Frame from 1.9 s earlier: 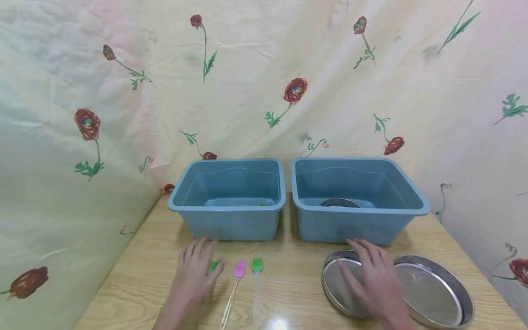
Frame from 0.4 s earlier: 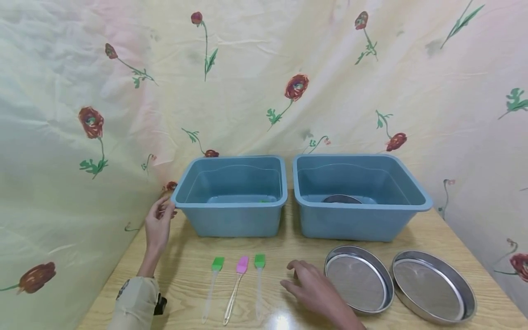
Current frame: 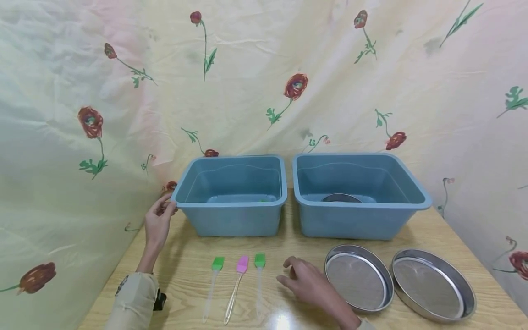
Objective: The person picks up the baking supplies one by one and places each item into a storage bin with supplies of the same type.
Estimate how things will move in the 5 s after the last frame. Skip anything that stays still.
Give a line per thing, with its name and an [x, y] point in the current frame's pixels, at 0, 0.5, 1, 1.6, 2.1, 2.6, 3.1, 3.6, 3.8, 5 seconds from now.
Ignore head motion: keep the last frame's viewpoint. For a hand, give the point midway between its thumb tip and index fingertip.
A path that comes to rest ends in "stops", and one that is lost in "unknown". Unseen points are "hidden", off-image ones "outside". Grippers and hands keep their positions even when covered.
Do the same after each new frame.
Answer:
green silicone brush with clear handle: [260, 284] [260, 284] [260, 284] [260, 284] [261, 284] [269, 281] [273, 277] [271, 277] [272, 278] [272, 272]
right hand: [288, 273] [280, 263] [274, 265] [270, 263] [271, 263] [271, 262] [275, 253] [276, 251] [276, 249] [276, 236]

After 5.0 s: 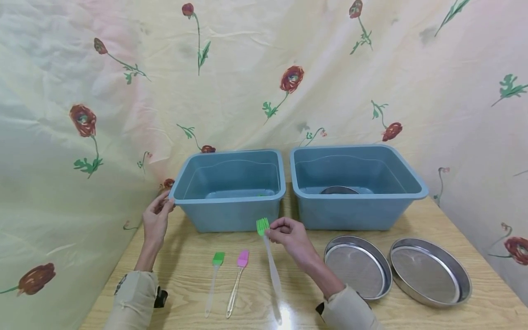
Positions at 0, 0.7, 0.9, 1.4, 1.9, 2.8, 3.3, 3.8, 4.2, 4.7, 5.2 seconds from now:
green silicone brush with clear handle: [272, 266] [269, 244] [269, 241] [269, 231] [268, 221] [266, 201] [263, 195] [261, 186] [259, 180] [253, 172] [256, 194]
right hand: [276, 230] [277, 219] [278, 215] [278, 206] [279, 197] [279, 179] [277, 174] [275, 166] [275, 162] [275, 156] [275, 155]

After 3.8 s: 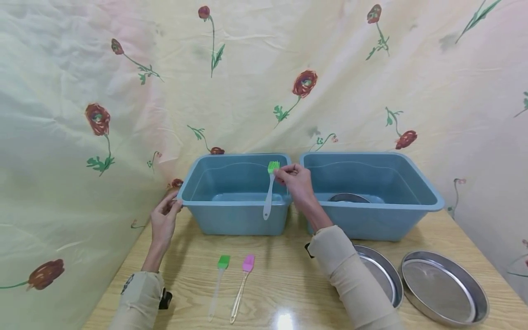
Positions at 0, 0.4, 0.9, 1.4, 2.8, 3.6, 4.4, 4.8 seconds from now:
green silicone brush with clear handle: [270, 190] [268, 184] [262, 175] [264, 198] stops
right hand: [285, 170] [285, 167] [286, 160] [285, 160] [278, 211] [282, 236] [280, 243] [277, 248]

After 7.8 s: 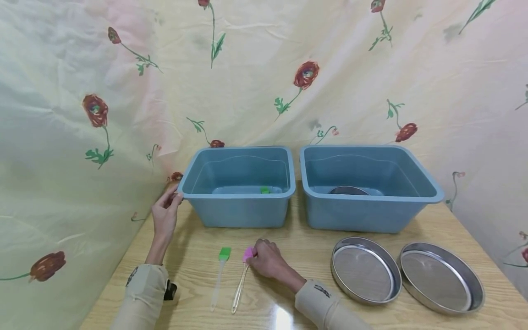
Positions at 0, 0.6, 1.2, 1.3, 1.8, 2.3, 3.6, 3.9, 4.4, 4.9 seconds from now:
pink silicone brush with clear handle: [242, 280] [241, 280] [246, 273] [247, 272] [248, 268] [250, 265] [259, 251] [260, 246] [263, 235] [266, 223]
right hand: [259, 262] [258, 257] [257, 250] [257, 249] [260, 243] [264, 239] [274, 224] [275, 219] [278, 209] [283, 197]

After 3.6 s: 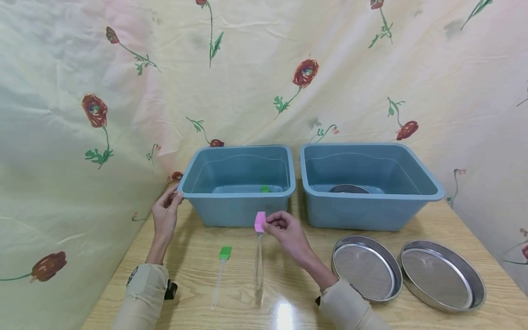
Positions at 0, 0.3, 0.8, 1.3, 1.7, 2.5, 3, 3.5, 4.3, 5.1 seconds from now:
pink silicone brush with clear handle: [259, 250] [260, 246] [263, 234] [266, 222] [268, 211] [268, 191] [268, 184] [268, 180] hidden hidden
right hand: [273, 224] [274, 219] [278, 208] [283, 197] [286, 187] [287, 169] [288, 164] [288, 161] [286, 153] [285, 170]

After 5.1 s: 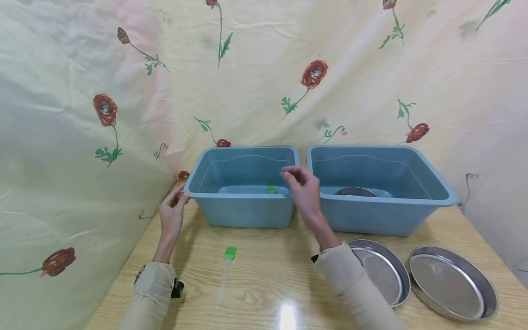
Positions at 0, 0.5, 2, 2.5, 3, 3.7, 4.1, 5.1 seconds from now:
right hand: [293, 171] [287, 198] [274, 233] [263, 242] [252, 248] [247, 255] [244, 256] [241, 256]

